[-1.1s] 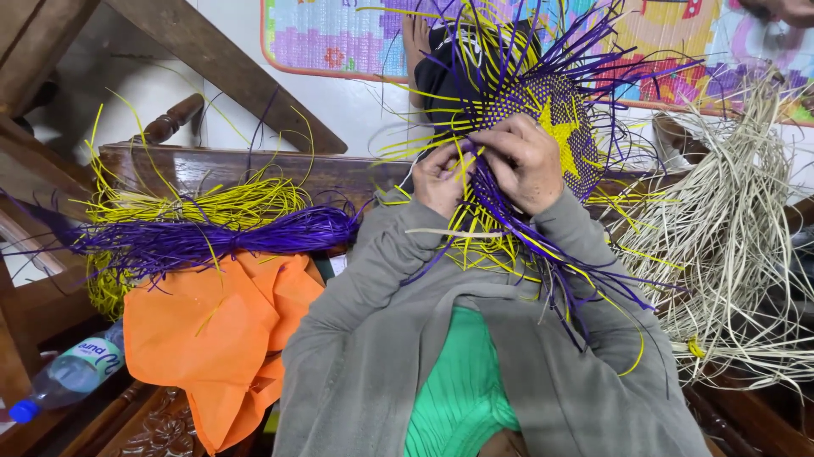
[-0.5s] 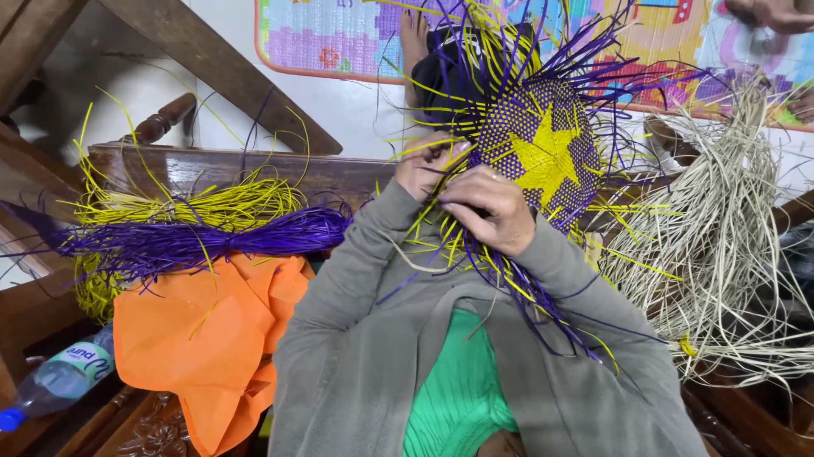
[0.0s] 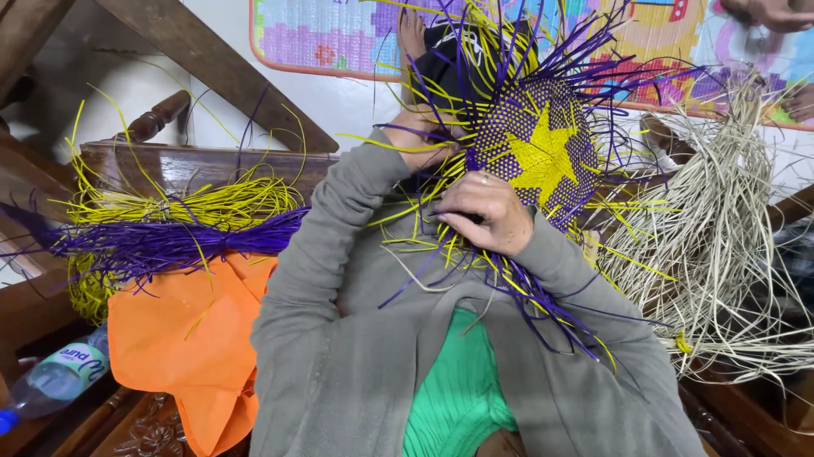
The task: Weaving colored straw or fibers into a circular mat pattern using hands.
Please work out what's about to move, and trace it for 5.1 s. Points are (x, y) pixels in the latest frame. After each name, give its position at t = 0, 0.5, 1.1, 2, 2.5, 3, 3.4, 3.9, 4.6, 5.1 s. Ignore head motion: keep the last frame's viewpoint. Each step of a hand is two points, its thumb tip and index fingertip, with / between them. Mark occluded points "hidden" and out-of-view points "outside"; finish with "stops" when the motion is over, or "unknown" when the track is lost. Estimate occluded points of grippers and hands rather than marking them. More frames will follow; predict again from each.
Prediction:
left hand: (462, 143)/(459, 137) (472, 142)/(476, 146) (459, 148)/(458, 147) (465, 144)/(462, 141) (463, 147)/(462, 143) (470, 146)/(466, 142) (467, 149)/(459, 143) (471, 146)/(465, 136) (469, 144)/(468, 143) (463, 144)/(463, 133)
right hand: (438, 212)/(436, 211) (477, 153)/(473, 145) (459, 148)/(463, 141) (465, 133)/(464, 133) (470, 141)/(466, 138) (485, 162)/(480, 170) (475, 143)/(466, 137) (500, 125)/(497, 119) (436, 200)/(427, 195) (486, 155)/(479, 144)

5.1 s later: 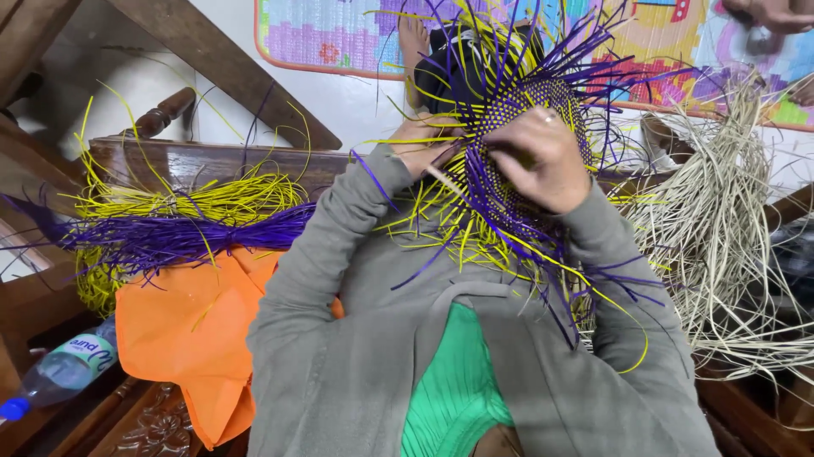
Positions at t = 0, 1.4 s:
purple and yellow woven circular mat with star pattern: (529, 147) (565, 146)
left hand: (468, 142)/(468, 131) (487, 153)/(489, 152)
right hand: (491, 152)/(484, 141) (522, 155)/(508, 151)

